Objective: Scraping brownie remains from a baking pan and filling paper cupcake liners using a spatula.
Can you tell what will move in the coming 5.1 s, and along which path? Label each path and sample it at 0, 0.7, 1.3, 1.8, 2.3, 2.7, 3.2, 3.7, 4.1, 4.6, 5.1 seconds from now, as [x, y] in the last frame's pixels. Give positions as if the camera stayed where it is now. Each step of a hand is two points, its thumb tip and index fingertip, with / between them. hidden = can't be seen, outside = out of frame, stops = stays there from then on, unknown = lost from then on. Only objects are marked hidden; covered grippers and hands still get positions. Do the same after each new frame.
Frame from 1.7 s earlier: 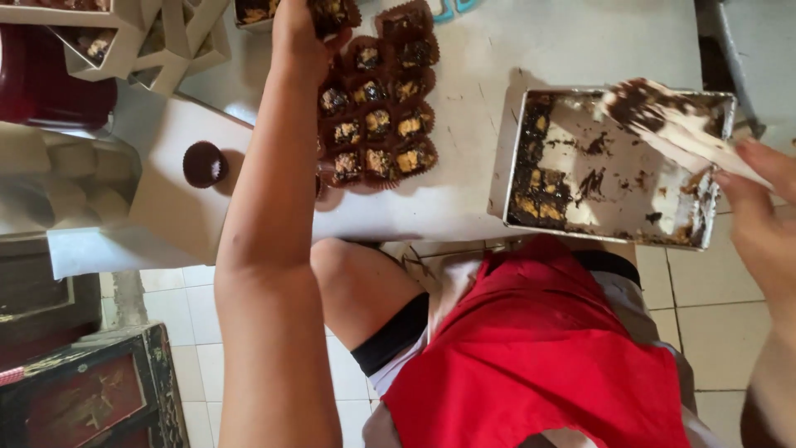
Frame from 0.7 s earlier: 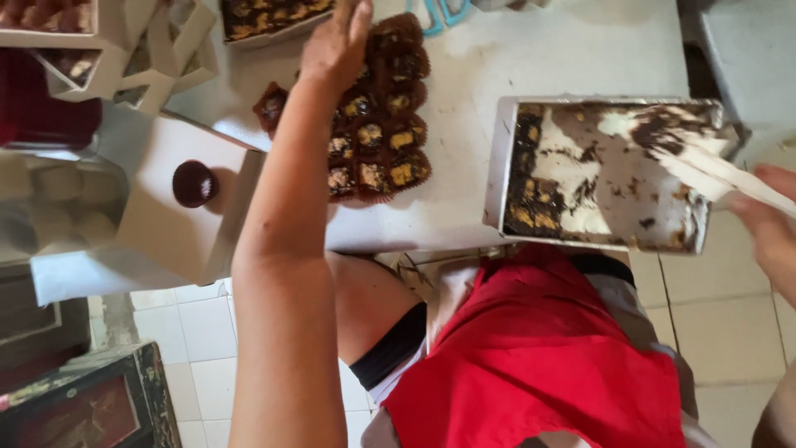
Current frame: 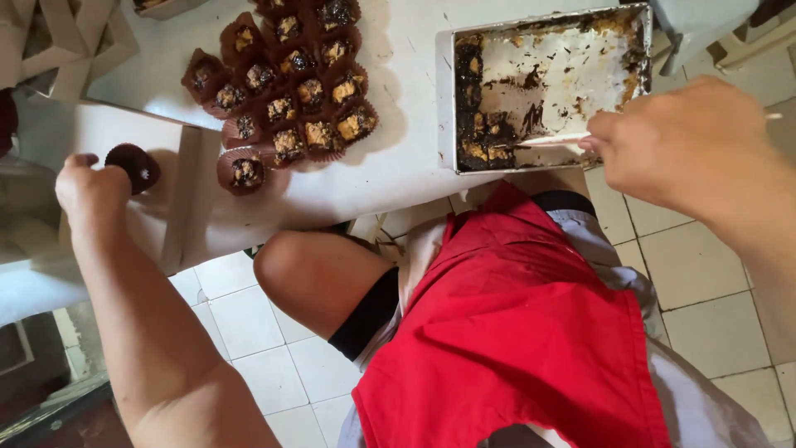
white spatula: [575, 138] [537, 149] [520, 177] [568, 131] [524, 128] [548, 131] [576, 134] [554, 123] [552, 117] [565, 99] [523, 151]
stack of brown paper liners: [129, 168] [126, 174] [109, 127] stops
brown paper cupcake liner: hidden [125, 172] [68, 155] [221, 168] hidden hidden hidden hidden [434, 180] [417, 172] [427, 139]
left hand: [107, 181]/[97, 156] [97, 185]/[88, 175] [35, 168]/[34, 175] [198, 170]/[188, 174] [494, 229]/[496, 222] [486, 223]/[485, 216] [474, 202]/[476, 201] [472, 201]/[475, 198] [416, 174]/[409, 170] [397, 159]/[383, 142] [401, 142]/[398, 117]
right hand: [616, 137]/[614, 159] [581, 151]/[602, 176] [557, 191]/[550, 169] [599, 134]/[618, 155] [568, 129]/[575, 141] [510, 150]/[520, 148] [591, 142]/[588, 118] [563, 130]/[561, 117] [563, 123]/[567, 105] [576, 112]/[582, 88] [543, 161]/[541, 135]

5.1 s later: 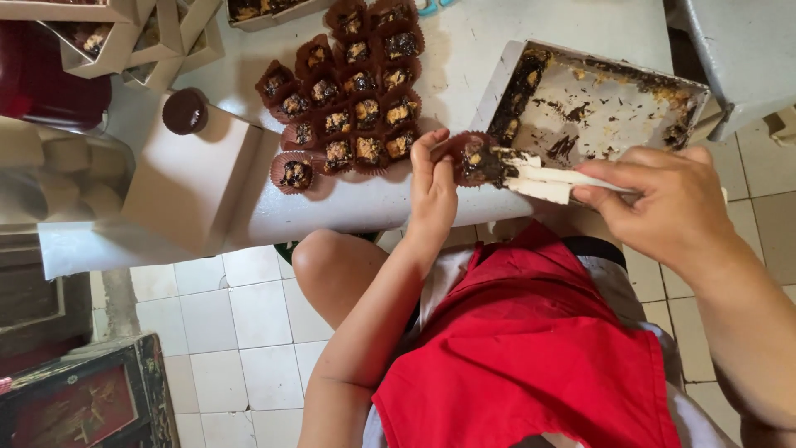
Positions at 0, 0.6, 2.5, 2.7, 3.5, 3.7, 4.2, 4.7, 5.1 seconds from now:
white spatula: [560, 183] [546, 163] hidden [698, 154] [577, 168] [555, 173] [587, 142] [642, 162] [596, 166]
brown paper cupcake liner: [468, 159] [481, 159] hidden hidden [317, 32] stops
left hand: [443, 159]/[444, 136] [470, 181]/[457, 133] [306, 2]/outside [330, 1]/outside [482, 170]/[474, 150] [485, 168]/[480, 152] stops
right hand: [579, 195]/[580, 170] [614, 160]/[565, 160] unknown

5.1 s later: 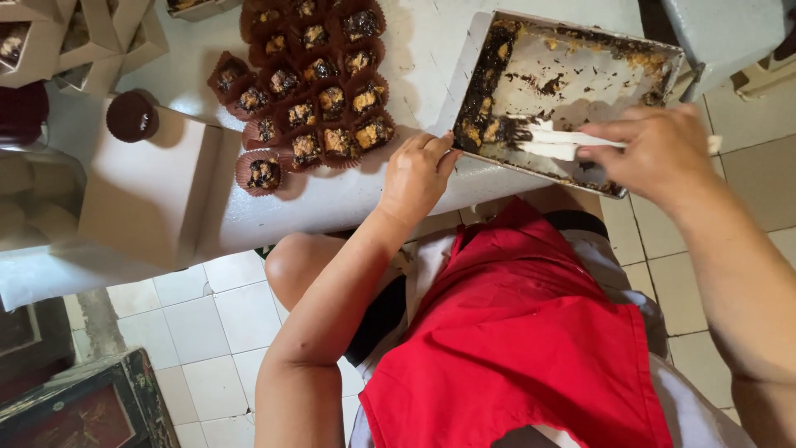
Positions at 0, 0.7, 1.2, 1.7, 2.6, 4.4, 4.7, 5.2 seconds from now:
white spatula: [566, 142] [590, 128] [598, 124] [566, 142] [533, 144] [661, 109] [607, 121] [581, 170]
stack of brown paper liners: [131, 117] [137, 123] [140, 126] [145, 134] stops
brown paper cupcake liner: hidden hidden [135, 127] [241, 102] [459, 139] [173, 27] [182, 41] [200, 67]
left hand: [458, 152]/[449, 137] [136, 114]/[115, 94] [128, 148]/[116, 141] [231, 116]/[221, 106] [448, 164]/[427, 130] [197, 32]/[159, 23] [213, 26]/[168, 25] [452, 129]/[452, 117]
right hand: [577, 151]/[581, 130] [604, 136]/[609, 119] [614, 133]/[623, 109] [582, 158]/[592, 124] [567, 140]/[557, 150] [679, 141]/[696, 114] [635, 145]/[651, 118] [611, 210]/[602, 215]

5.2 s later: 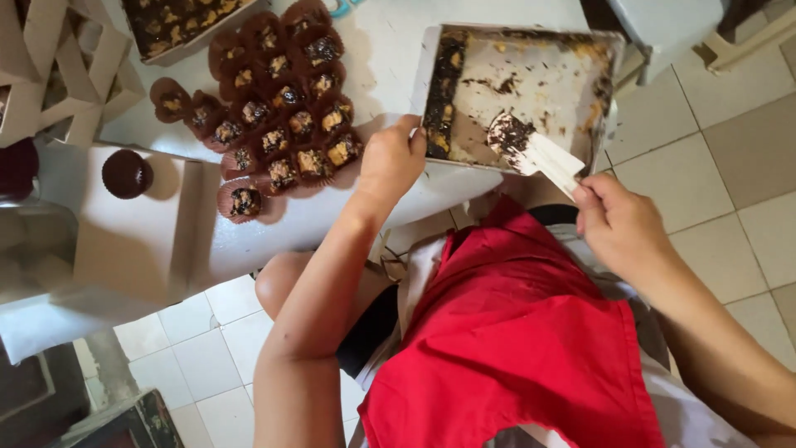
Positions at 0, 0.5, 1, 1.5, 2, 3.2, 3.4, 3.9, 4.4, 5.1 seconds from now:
white spatula: [547, 158] [550, 183] [511, 181] [605, 175] [574, 183] [519, 156] [524, 154] [526, 152] [524, 150] [544, 132]
scraped metal baking pan: [520, 100] [498, 92] [495, 94] [496, 104] [503, 118] [497, 116] [504, 111] stops
left hand: [419, 134]/[419, 123] [418, 154]/[419, 145] [415, 151]/[415, 144] [398, 138]/[402, 123] [397, 135]/[401, 120] [397, 143]/[399, 122] [421, 152]/[437, 134] [458, 162]/[461, 140] [451, 152]/[453, 139] [542, 324]/[551, 293]
right hand: [581, 194]/[575, 200] [584, 200]/[584, 217] [576, 217]/[538, 177] [679, 188]/[662, 173] [629, 180]/[620, 172] [572, 162]/[549, 146] [579, 158]/[558, 150] [578, 159]/[560, 147] [580, 151]/[572, 148] [590, 155]/[579, 128]

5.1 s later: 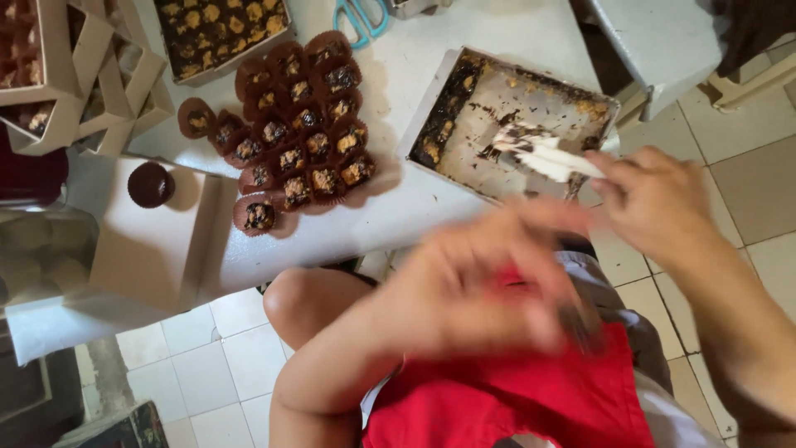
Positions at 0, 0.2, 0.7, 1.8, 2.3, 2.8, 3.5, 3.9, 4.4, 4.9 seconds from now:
white spatula: [553, 157] [544, 167] [583, 174] [583, 174] [583, 174] [575, 152] [468, 104] [470, 96] [468, 113] [454, 113]
scraped metal baking pan: [514, 131] [514, 131] [514, 131] [514, 131] [514, 131] [518, 130] [517, 146] [513, 151] [505, 149] [505, 149]
dark brown cloth: [759, 27] [759, 27] outside outside outside outside stops
left hand: [552, 333]/[560, 303] [639, 419]/[679, 400] [671, 420]/[744, 433] outside [530, 140]/[564, 95] [413, 164]/[411, 138] [430, 178]/[425, 149] [432, 178]/[427, 151] [426, 176]/[423, 148] [425, 178]/[424, 152]
right hand: [597, 181]/[587, 155] [596, 171]/[588, 152] [729, 27]/outside outside outside [626, 159]/[605, 140] [533, 128]/[508, 95] [548, 87]/[516, 95] [541, 109]/[506, 98] [519, 104]/[482, 94]

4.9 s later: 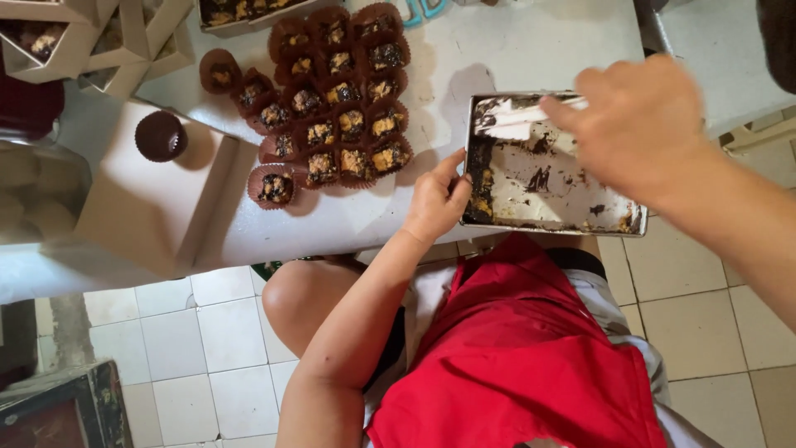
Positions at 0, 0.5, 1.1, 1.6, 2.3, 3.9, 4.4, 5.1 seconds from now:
white spatula: [522, 118] [564, 107] [552, 133] [598, 134] [567, 144] hidden hidden [546, 201]
scraped metal baking pan: [556, 163] [557, 163] [561, 164] [562, 165] [564, 166] [568, 152] stops
stack of brown paper liners: [159, 136] [159, 136] [159, 136] [159, 136] [159, 136] hidden [169, 137] [159, 157]
brown paper cupcake liner: hidden hidden hidden hidden hidden hidden [173, 136] [382, 168]
brownie piece: hidden hidden hidden [509, 128] [496, 125] hidden hidden [482, 162]
left hand: [464, 178]/[464, 151] [465, 178]/[466, 151] [466, 178]/[466, 150] [465, 178]/[467, 149] [468, 178]/[467, 148] [210, 123]/[174, 95] [152, 147]/[144, 142] [355, 183]/[344, 176]
right hand: [584, 120]/[544, 102] [644, 121]/[642, 134] [589, 145]/[578, 133] [652, 143]/[650, 124] [595, 157]/[597, 139] unknown

